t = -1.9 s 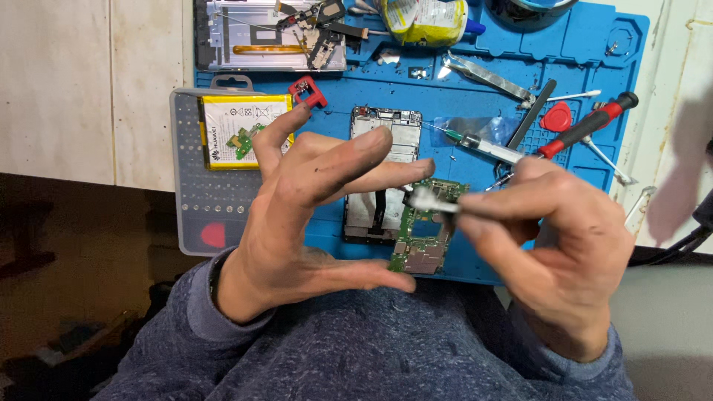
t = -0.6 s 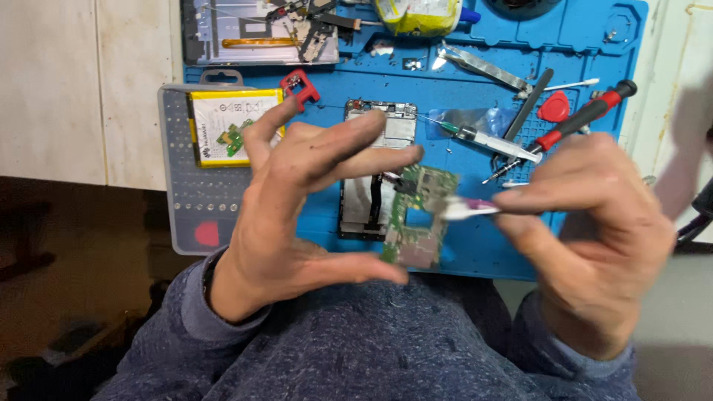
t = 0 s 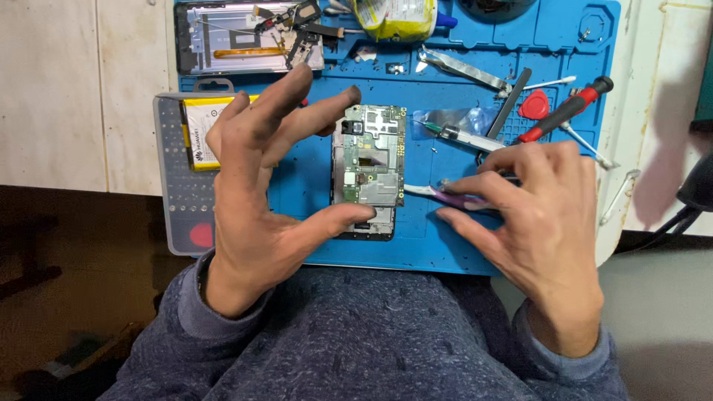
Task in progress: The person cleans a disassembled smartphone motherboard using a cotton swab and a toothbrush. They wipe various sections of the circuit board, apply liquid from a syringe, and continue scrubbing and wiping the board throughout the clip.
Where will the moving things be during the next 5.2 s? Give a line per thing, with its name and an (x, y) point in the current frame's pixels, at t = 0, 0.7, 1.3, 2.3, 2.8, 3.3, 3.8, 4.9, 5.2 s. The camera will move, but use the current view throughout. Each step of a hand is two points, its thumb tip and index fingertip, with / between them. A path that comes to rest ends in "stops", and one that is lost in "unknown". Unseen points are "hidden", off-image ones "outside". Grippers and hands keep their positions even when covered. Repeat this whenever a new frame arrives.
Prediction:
green smartphone motherboard: (373, 156) (376, 176) (381, 192) (387, 202) (385, 204) (386, 203) (382, 197) stops
purple and white toothbrush: (457, 200) (508, 173) (492, 212) (485, 194) (509, 175) (487, 179) (464, 210) (528, 207) (531, 220)
left hand: (371, 220)/(299, 101) (377, 247)/(306, 115) (370, 267)/(308, 119) (374, 273)/(309, 127) (375, 271)/(311, 128) (381, 269)/(312, 124) (376, 269)/(307, 132) (366, 272)/(297, 121) (373, 267)/(300, 129)
right hand: (435, 214)/(455, 178) (530, 178)/(520, 165) (516, 214)/(506, 201) (510, 202)/(504, 185) (533, 182)/(526, 158) (515, 184)/(513, 161) (499, 217)/(495, 193) (561, 211)/(555, 185) (567, 227)/(554, 201)

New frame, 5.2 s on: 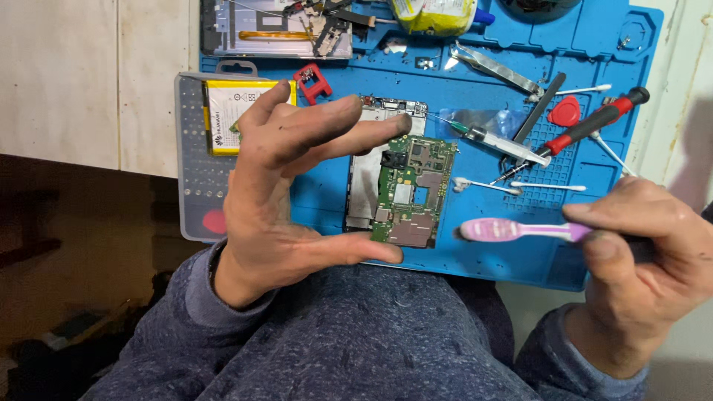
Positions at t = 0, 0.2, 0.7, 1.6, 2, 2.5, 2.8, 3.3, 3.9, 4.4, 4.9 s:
green smartphone motherboard: (414, 193) (413, 194) (416, 195) (423, 186) (425, 185) (420, 188) (423, 187) (421, 184) (421, 184) (422, 181) (416, 173)
cotton swab with fluffy tip: (487, 186) (487, 186) (487, 186) (487, 186) (486, 184) (485, 188) (492, 188) (453, 213) (443, 238) (454, 245) (497, 195)
purple and white toothbrush: (576, 232) (569, 220) (545, 225) (541, 175) (498, 174) stops
left hand: (399, 267)/(342, 120) (396, 273)/(341, 122) (396, 277)/(350, 125) (406, 263)/(361, 115) (412, 258)/(377, 118) (414, 261)/(375, 121) (417, 257)/(379, 121) (420, 252)/(376, 123) (423, 254)/(378, 126) (428, 249)/(379, 124) (419, 249)/(362, 106)
right hand: (596, 239)/(581, 211) (583, 228)/(577, 199) (555, 233)/(555, 205) (527, 181)/(539, 185) (471, 187)/(485, 171) (468, 180)/(493, 179) (489, 188)/(489, 186) (455, 216)/(469, 215) (433, 242)/(458, 253) (444, 277)/(447, 264) (486, 199)/(503, 202)

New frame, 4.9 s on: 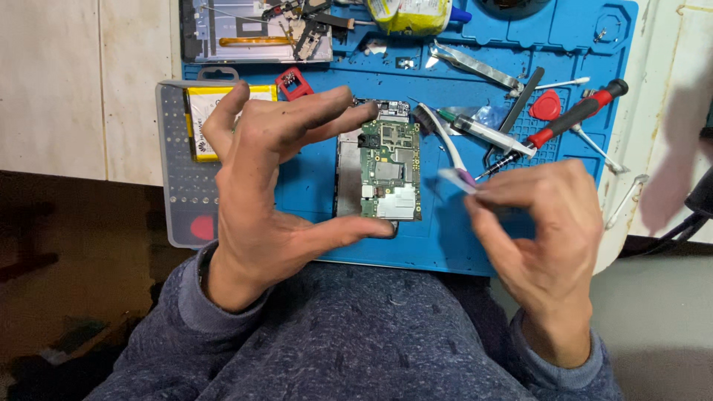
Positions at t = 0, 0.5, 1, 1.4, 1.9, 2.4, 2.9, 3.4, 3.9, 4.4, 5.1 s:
green smartphone motherboard: (390, 170) (386, 163) (376, 162) (373, 164) (376, 168) (393, 180) (395, 186) (435, 176) (411, 189) (407, 181) (404, 246)
cotton swab with fluffy tip: (470, 189) (435, 203) stops
purple and white toothbrush: (465, 175) (461, 177) (443, 244) (438, 256) (467, 254) (513, 207) (478, 226) (529, 183) (495, 183) (490, 186) (477, 191)
left hand: (398, 246)/(333, 107) (394, 229)/(333, 113) (397, 235)/(324, 113) (398, 236)/(324, 115) (395, 245)/(322, 114) (398, 252)/(344, 117) (392, 258)/(352, 111) (403, 263)/(357, 125) (401, 239)/(347, 128) (400, 239)/(337, 122) (396, 320)/(392, 151)
right hand: (467, 195)/(483, 196) (461, 178)/(488, 178) (446, 256)/(464, 246) (441, 263)/(460, 259) (461, 259)/(488, 257) (515, 221)/(533, 175) (412, 236)/(439, 208) (490, 178)/(500, 199) (466, 189)/(476, 208) (464, 199)/(458, 196) (449, 213)/(460, 229)

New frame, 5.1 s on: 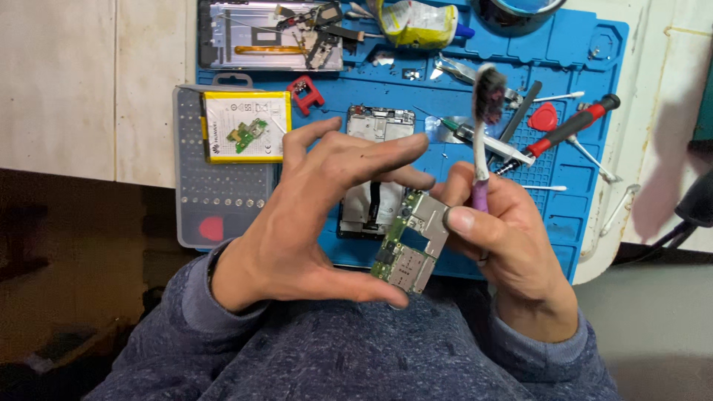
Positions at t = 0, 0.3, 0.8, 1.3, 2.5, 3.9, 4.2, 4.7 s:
green smartphone motherboard: (411, 242) (409, 218) (384, 169) (389, 174) (393, 185) (401, 199) stops
purple and white toothbrush: (480, 189) (498, 182) (485, 189) stops
syringe with green needle hub: (489, 143) (489, 143) (489, 141) (540, 175) (528, 228) (504, 215) (527, 211) (530, 193)
left hand: (404, 312)/(404, 150) (403, 290)/(387, 127) (397, 225)/(330, 91) (402, 231)/(351, 101) (404, 248)/(352, 110) (404, 262)/(365, 129) stops
right hand: (453, 211)/(462, 228) (492, 187)/(459, 184) (494, 164)/(526, 155) (550, 185)/(560, 157) (564, 239)/(592, 222) (536, 228)/(565, 211) (558, 222)/(591, 208) (561, 208)/(595, 192)

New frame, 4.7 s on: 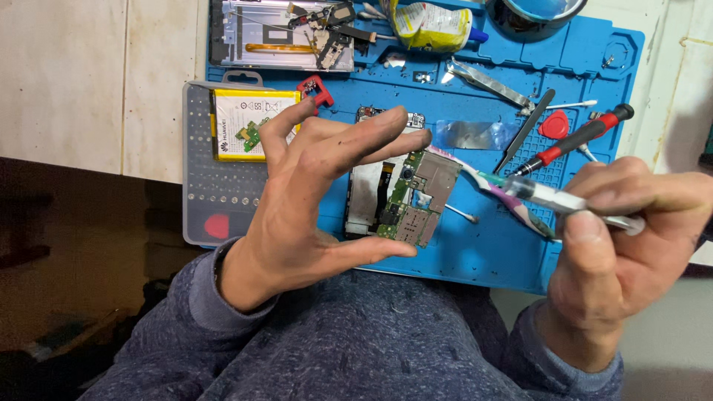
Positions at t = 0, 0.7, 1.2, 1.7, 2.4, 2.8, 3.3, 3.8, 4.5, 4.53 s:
green smartphone motherboard: (418, 198) (419, 200) (419, 198) (419, 196) (417, 194) (408, 176) (402, 180) (400, 185) (407, 197) (407, 198)
purple and white toothbrush: (499, 194) (499, 194) (499, 194) (499, 194) (499, 194) (499, 194) (504, 195) (520, 251) (498, 247) (497, 247)
syringe with green needle hub: (550, 198) (545, 199) (583, 204) (579, 211) (610, 193) (500, 168) (496, 149) stops
left hand: (418, 261)/(388, 128) (416, 263)/(392, 134) (418, 261)/(389, 129) (417, 261)/(383, 123) (418, 260)/(377, 120) (415, 241)/(364, 105) (409, 251)/(360, 110) (411, 255)/(362, 110) (406, 265)/(374, 127) (407, 264)/(374, 127)
right hand: (578, 215)/(613, 200) (573, 215)/(607, 202) (610, 220)/(636, 215) (606, 226)/(633, 220) (592, 198)/(626, 196) (496, 184)/(515, 173) (498, 201)/(519, 191) (531, 266)/(539, 238) (502, 257)/(525, 242) (504, 252)/(529, 239)

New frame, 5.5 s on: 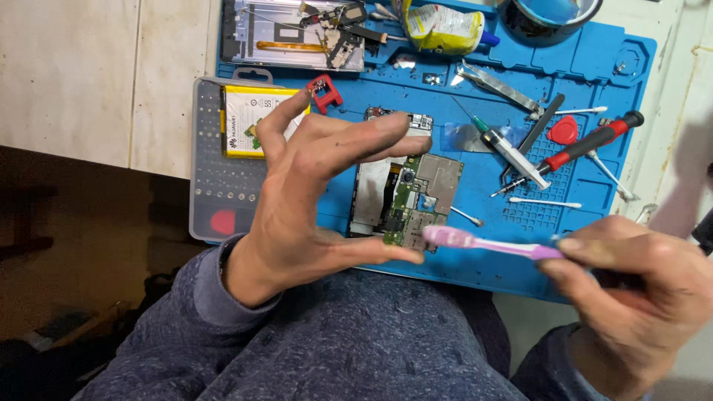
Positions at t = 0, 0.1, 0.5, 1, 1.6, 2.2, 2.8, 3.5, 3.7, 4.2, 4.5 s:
purple and white toothbrush: (545, 254) (557, 245) (509, 227) (522, 227) (550, 235) (536, 253) (574, 215) (542, 212) (534, 215) (548, 203) (547, 206)
left hand: (423, 270)/(388, 130) (422, 269)/(391, 126) (423, 277)/(395, 136) (419, 270)/(388, 128) (421, 266)/(380, 126) (419, 269)/(372, 126) (410, 276)/(375, 142) (419, 271)/(351, 136) (416, 275)/(361, 103) (423, 257)/(318, 67) (418, 258)/(303, 55)
right hand: (540, 264)/(578, 255) (557, 252)/(597, 247) (513, 234)/(551, 238) (522, 233)/(556, 228) (546, 242)/(591, 244) (533, 261)/(562, 251) (569, 222)/(603, 220) (528, 214)/(569, 217) (522, 218)/(563, 215) (531, 209)/(574, 209) (534, 211)/(570, 211)

